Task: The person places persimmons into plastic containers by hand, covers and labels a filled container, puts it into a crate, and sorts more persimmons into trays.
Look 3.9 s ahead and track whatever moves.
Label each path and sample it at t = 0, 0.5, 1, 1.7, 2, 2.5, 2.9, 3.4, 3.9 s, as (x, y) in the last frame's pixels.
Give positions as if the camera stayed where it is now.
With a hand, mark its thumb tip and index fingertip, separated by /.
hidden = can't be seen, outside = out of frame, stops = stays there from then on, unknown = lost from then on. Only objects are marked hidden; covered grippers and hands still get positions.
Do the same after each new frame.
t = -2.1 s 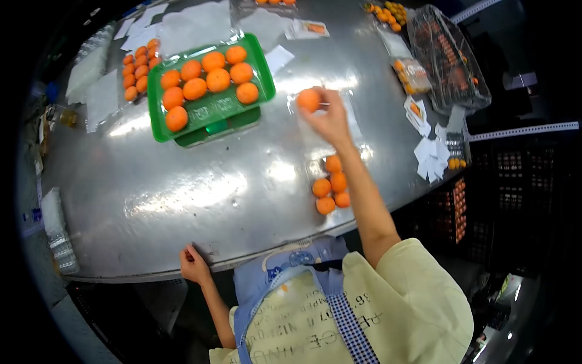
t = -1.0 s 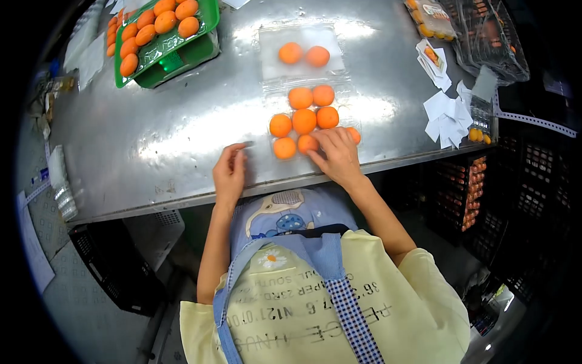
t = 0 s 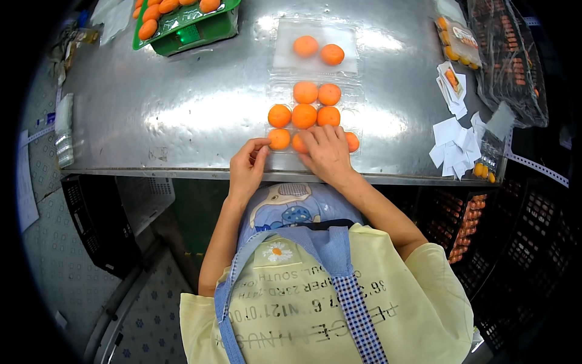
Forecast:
orange persimmon: (301, 142) (291, 153) (252, 167) (215, 167) (206, 158) (212, 172) (195, 146) (182, 140) (178, 103)
orange persimmon: (278, 139) (278, 139) (278, 139) (277, 140) (278, 142) (235, 150) (213, 129) (189, 113) (178, 10)
left hand: (265, 149)/(268, 142) (277, 145)/(292, 140) (243, 146)/(258, 152) (213, 139)/(217, 153) (206, 132)/(210, 145) (214, 144)/(238, 142) (206, 147)/(207, 112) (178, 120)/(196, 104) (168, 106)/(177, 88)
right hand: (304, 153)/(303, 134) (305, 167)/(313, 133) (328, 146)/(330, 131) (272, 152)/(288, 131) (272, 152)/(287, 136) (236, 168)/(236, 134) (213, 159)/(213, 115) (184, 128)/(173, 97) (173, 19)/outside

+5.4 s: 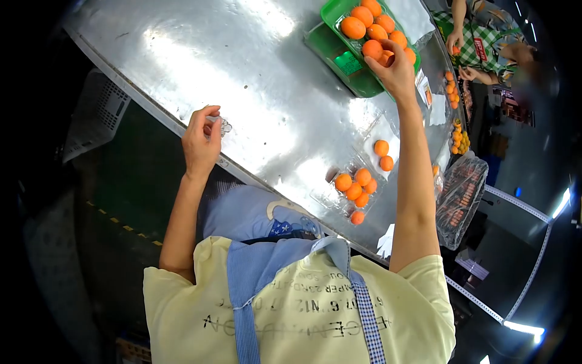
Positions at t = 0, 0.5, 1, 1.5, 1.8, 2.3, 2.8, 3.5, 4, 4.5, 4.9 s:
orange persimmon: (401, 68) (401, 68) (401, 68) (401, 68) (401, 68) (401, 68) (401, 68) (404, 70) (405, 71) (421, 150) (406, 187)
left hand: (219, 120)/(217, 107) (217, 122)/(219, 120) (219, 121)/(222, 120) (220, 121)/(223, 120) stops
right hand: (369, 58)/(383, 45) (390, 63)/(398, 55) (406, 106)/(408, 101) (404, 90)/(406, 84) (417, 75)/(418, 70) (425, 85)/(418, 86) (417, 73)/(415, 77) (403, 74)/(413, 70) (407, 74)/(411, 69) (434, 151)/(425, 133) (414, 192)/(408, 169)

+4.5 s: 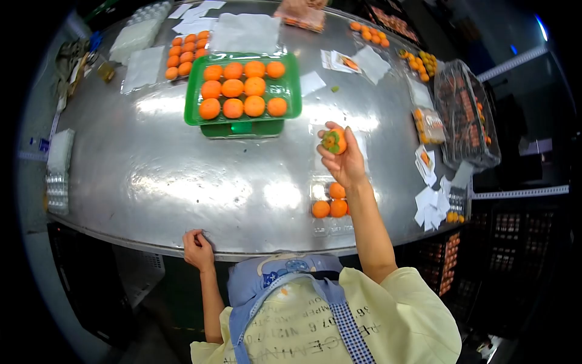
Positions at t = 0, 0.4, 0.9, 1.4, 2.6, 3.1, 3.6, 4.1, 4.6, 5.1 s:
orange persimmon: (335, 141) (344, 184) (391, 184) (365, 166) stops
reddish persimmon: (364, 223) (364, 223) (364, 223) (364, 223) hidden (365, 222) (376, 220) (366, 222) (367, 224) (465, 160)
right hand: (348, 128)/(327, 122) (358, 183)/(341, 166) (389, 189)/(394, 179) (363, 172)/(373, 161) (348, 216)/(358, 198) (364, 230)/(372, 216) (376, 224)/(382, 212) (366, 234)/(371, 207) (363, 236)/(368, 210) (471, 163)/(467, 155)

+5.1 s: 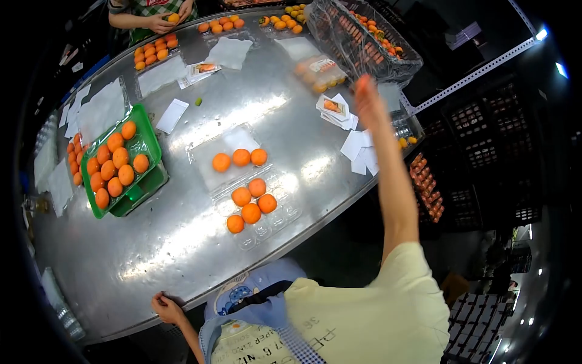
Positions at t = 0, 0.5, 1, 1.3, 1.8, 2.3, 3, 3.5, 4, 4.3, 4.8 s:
red-orange persimmon: (266, 203) (266, 203) (266, 203) (266, 203) (266, 203) (266, 203) (266, 205) (248, 224) (217, 255) (222, 256) (243, 217)
left hand: (160, 295)/(159, 293) (160, 296)/(160, 295) (161, 297)/(161, 295) (161, 297)/(160, 295) (160, 297)/(160, 294) (160, 296)/(160, 294) (161, 296)/(160, 294) (192, 261)/(182, 246) (224, 267)/(205, 248) (225, 266)/(207, 246) (223, 264)/(202, 243)
right hand: (371, 83)/(362, 78) (291, 158)/(289, 149) (263, 161)/(263, 146) (257, 166)/(255, 155) (269, 201)/(269, 192) (267, 213)/(272, 196) (271, 213)/(268, 194) (251, 237)/(248, 211) (230, 265)/(220, 235) (231, 258)/(219, 238) (251, 210)/(239, 210)

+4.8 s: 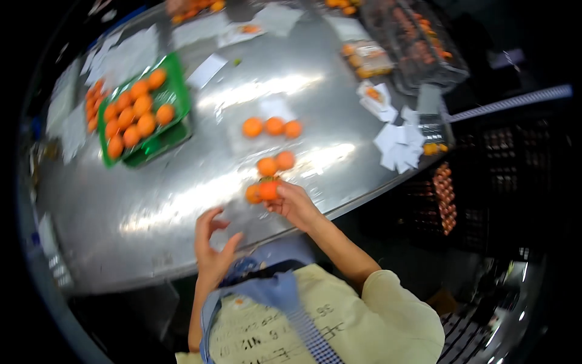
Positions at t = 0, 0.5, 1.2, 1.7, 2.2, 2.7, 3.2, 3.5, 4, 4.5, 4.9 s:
orange persimmon: (254, 193) (254, 193) (255, 195) (250, 205) (240, 223) (239, 217) (241, 219) (312, 134) hidden hidden hidden
left hand: (239, 237)/(221, 211) (221, 230)/(216, 217) (222, 230)/(220, 220) (223, 220)/(225, 208) (216, 221)/(233, 214) (216, 219)/(225, 209) (216, 218)/(230, 209) (220, 217)/(231, 211) (219, 220)/(225, 216) stops
right hand: (281, 183)/(267, 181) (431, 48)/(420, 40) (261, 202)/(256, 183) (247, 222)/(241, 195) (232, 212)/(229, 210) (230, 235)/(220, 211) (234, 232)/(225, 208) (312, 134)/(310, 122) (350, 84)/(349, 78) (287, 171)/(283, 153) (288, 170)/(284, 153)

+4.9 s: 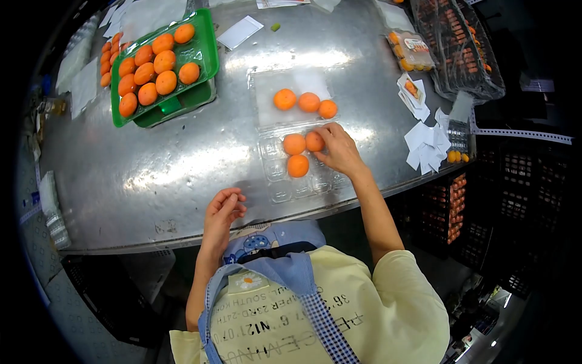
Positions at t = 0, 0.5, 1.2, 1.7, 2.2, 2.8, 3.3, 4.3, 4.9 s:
open clear plastic clamshell: (299, 135) (299, 135) (349, 132) (381, 127) stops
closed clear clamshell of persimmons: hidden hidden hidden (471, 205) (453, 199) (502, 197) (476, 198) (280, 170) (282, 166)
left hand: (234, 195)/(240, 191) (238, 192)/(241, 186) (321, 165)/(314, 145) (355, 157)/(349, 140) (352, 177)/(337, 169) (400, 185)/(393, 176) (444, 207)/(435, 192) (268, 228)/(254, 221) (243, 201)/(236, 191)
right hand: (318, 151)/(318, 133) (322, 148)/(326, 127) (386, 158)/(386, 154) (448, 197)/(452, 192) (443, 212)/(445, 204) (503, 205)/(502, 201) (475, 191)/(470, 182) (298, 125)/(292, 114) (250, 201)/(234, 194)

